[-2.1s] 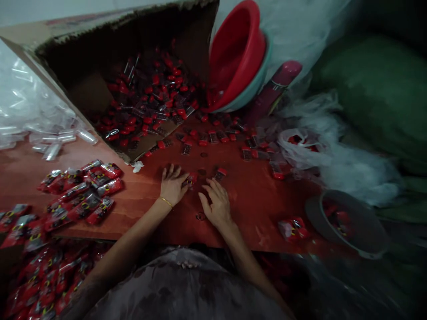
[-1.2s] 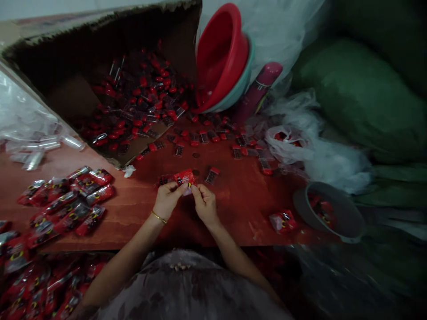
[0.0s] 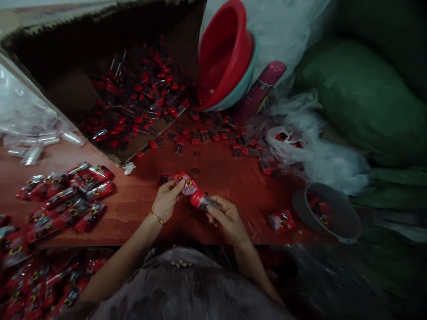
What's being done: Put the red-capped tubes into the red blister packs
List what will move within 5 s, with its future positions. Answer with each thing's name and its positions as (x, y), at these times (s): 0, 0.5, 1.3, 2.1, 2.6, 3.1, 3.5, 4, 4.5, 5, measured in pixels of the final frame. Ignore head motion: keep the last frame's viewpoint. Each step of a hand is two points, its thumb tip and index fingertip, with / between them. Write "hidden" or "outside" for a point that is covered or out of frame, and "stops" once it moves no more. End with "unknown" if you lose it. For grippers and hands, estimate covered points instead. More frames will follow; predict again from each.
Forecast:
red-capped tube: (204, 201) (200, 205) (202, 195) (192, 187) hidden hidden hidden hidden hidden hidden
red-capped tube: hidden hidden hidden hidden hidden (218, 182) (205, 192) (198, 196) (203, 187) (206, 187)
red-capped tube: hidden hidden hidden hidden hidden (228, 174) (215, 181) (228, 176) stops
red-capped tube: hidden hidden hidden hidden hidden hidden (224, 170) (227, 170) (230, 170) (234, 171)
red-capped tube: hidden hidden hidden hidden hidden (269, 170) (248, 173) (245, 178) stops
left hand: (187, 180)/(186, 181) (187, 184)/(188, 184) (196, 188)/(193, 188) (192, 187)/(190, 189) unknown
right hand: (207, 205)/(205, 208) (202, 207)/(202, 212) (200, 199)/(199, 203) (187, 192)/(194, 197) (240, 138)/(250, 132) (229, 163)/(235, 155) (225, 174)/(229, 168) (201, 191)/(199, 185) (201, 192)/(201, 181) (199, 195)/(197, 189)

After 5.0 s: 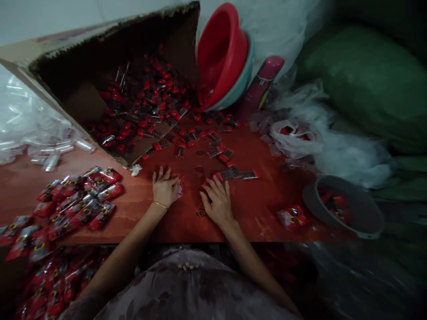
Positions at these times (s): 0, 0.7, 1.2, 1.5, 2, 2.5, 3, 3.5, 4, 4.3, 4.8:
red blister pack: (177, 186) (193, 182) (186, 182) (184, 181) (188, 180) (194, 180) (196, 181) (197, 182) (195, 180) (197, 184) (196, 179)
red-capped tube: (211, 185) (216, 184) (216, 184) (213, 184) (218, 177) (210, 199) (213, 200) (213, 200) (214, 199) (212, 202) (212, 196)
left hand: (179, 180)/(180, 176) (196, 183)/(193, 192) (189, 182)/(185, 185) (186, 175)/(184, 177) (188, 174)/(188, 177) (197, 177)/(194, 182) (197, 178)/(196, 184) (199, 180)/(197, 186) (197, 176)/(195, 183) (200, 177)/(196, 185) (198, 178)/(194, 187)
right hand: (203, 192)/(201, 186) (198, 188)/(200, 199) (201, 188)/(198, 186) (216, 189)/(217, 178) (222, 180)/(217, 179) (217, 201)/(209, 199) (222, 206)/(214, 195) (216, 209)/(211, 200) (215, 208)/(211, 200) (214, 211)/(211, 203) (215, 207)/(210, 198)

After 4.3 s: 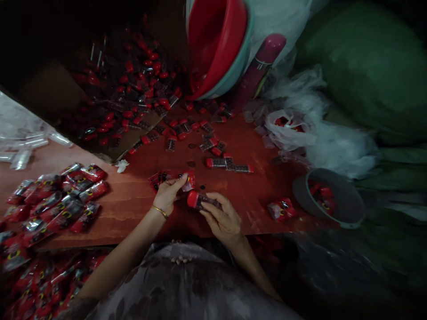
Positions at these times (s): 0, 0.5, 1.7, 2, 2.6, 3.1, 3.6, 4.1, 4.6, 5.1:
red blister pack: (187, 182) (186, 177) (188, 182) (190, 178) (185, 174) (191, 173) (189, 174) (194, 171) stops
red-capped tube: (202, 202) (203, 194) (203, 192) (204, 189) (200, 189) (204, 189) (204, 195) (205, 189) stops
left hand: (190, 175)/(187, 182) (187, 177)/(184, 185) (198, 187)/(196, 187) (197, 185)/(197, 184) (195, 180)/(201, 182) (193, 185)/(198, 190) (205, 185)/(204, 186) (197, 185)/(201, 192) (194, 178)/(195, 185) (191, 177)/(196, 178)
right hand: (205, 210)/(201, 203) (206, 205)/(201, 197) (206, 201)/(204, 191) (204, 199)/(201, 189) (201, 194)/(198, 199) (203, 196)/(199, 200) (199, 201)/(196, 200) (203, 197)/(199, 202) (204, 195)/(200, 202) (209, 193)/(204, 201)

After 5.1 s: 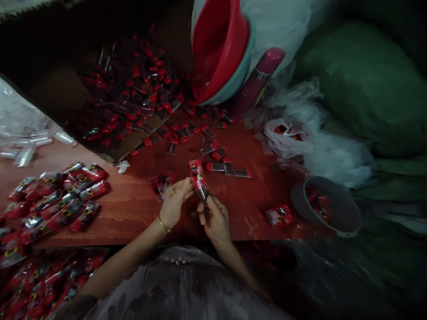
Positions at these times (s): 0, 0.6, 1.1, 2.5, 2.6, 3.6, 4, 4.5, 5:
red blister pack: (197, 175) (193, 178) (162, 155) (194, 171) (196, 172) (192, 172) (195, 177) (176, 185) (104, 199)
red-capped tube: (202, 191) (202, 194) (203, 198) (206, 196) (206, 196) (202, 193) (204, 193) (186, 194) hidden
red-capped tube: (216, 166) (216, 166) (216, 166) (216, 166) (216, 166) (216, 166) (216, 166) (216, 166) (207, 173)
left hand: (192, 180)/(196, 181) (188, 177)/(189, 182) (163, 159)/(167, 167) (194, 168)/(187, 175) (195, 170)/(188, 177) (205, 181)/(205, 180) (203, 185)/(208, 189) (188, 191)/(188, 195) (127, 186)/(136, 184)
right hand: (208, 196)/(203, 204) (205, 201)/(202, 210) (203, 205)/(201, 208) (212, 208)/(212, 195) (211, 207)/(211, 195) (201, 202)/(204, 190) (202, 199)/(203, 187) (184, 197)/(185, 190) (211, 176)/(207, 166)

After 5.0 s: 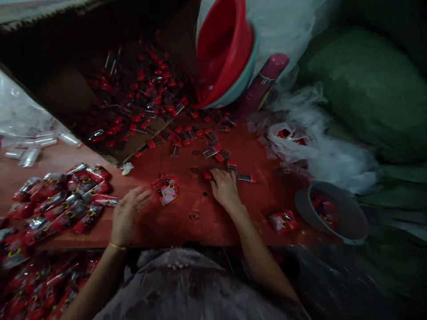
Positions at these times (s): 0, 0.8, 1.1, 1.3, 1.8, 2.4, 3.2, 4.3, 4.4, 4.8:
red blister pack: (107, 201) (116, 200) stops
red blister pack: hidden hidden hidden hidden hidden (184, 178) (185, 178) (187, 186) (189, 186) (184, 181)
red-capped tube: (210, 176) (208, 181) (206, 182) (205, 183) (202, 182) (204, 178) (209, 179) stops
left hand: (131, 189)/(140, 186) (186, 178)/(188, 176) (184, 177)/(182, 170) (183, 177)/(183, 176) (135, 174)/(128, 169) (182, 181)/(183, 170) (185, 176)/(187, 173) (192, 191)/(189, 195) (190, 189)/(188, 189) (183, 176)/(183, 178)
right hand: (214, 179)/(210, 170) (207, 185)/(210, 175) (203, 187)/(204, 177) (199, 188)/(199, 180) (198, 191)/(197, 185) (201, 189)/(197, 186) (202, 189)/(197, 187) (193, 191)/(193, 203) (192, 190)/(191, 200) (213, 183)/(211, 174)

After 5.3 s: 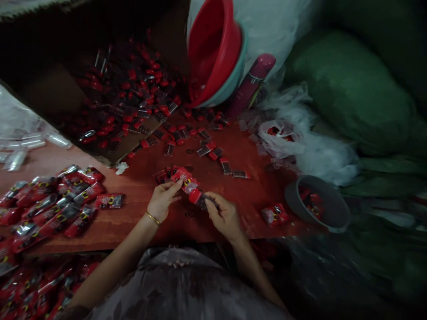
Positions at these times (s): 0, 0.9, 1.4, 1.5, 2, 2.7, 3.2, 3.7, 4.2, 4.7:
red blister pack: (110, 201) (110, 201) (110, 201) (110, 201) (110, 201) (110, 201) (110, 201) (116, 193) (126, 195) (126, 195)
red blister pack: (185, 181) (188, 177) (188, 181) (184, 180) (175, 183) (162, 188) (152, 196) hidden hidden hidden
red-capped tube: (199, 199) (198, 192) (199, 193) (197, 192) (189, 192) (174, 197) (157, 202) hidden hidden hidden
red blister pack: hidden hidden hidden hidden hidden hidden hidden (173, 184) (180, 175) (188, 174)
red-capped tube: (225, 166) (225, 166) (225, 166) (225, 166) (225, 166) (225, 166) (225, 166) (224, 167) (208, 171) (210, 174)
left hand: (185, 181)/(183, 184) (189, 185)/(191, 193) (195, 187)/(193, 192) (196, 185)/(194, 189) (187, 183)/(187, 185) (170, 188)/(176, 189) (153, 192)/(161, 196) (108, 191)/(127, 191) (179, 179)/(181, 174) (187, 179)/(185, 172)
right hand: (208, 201)/(202, 197) (205, 197)/(200, 194) (204, 196)/(199, 193) (202, 196)/(196, 194) (193, 198)/(191, 190) (180, 199)/(182, 201) (174, 206)/(179, 204) (216, 175)/(218, 165) (205, 184)/(209, 172) (191, 179)/(187, 183)

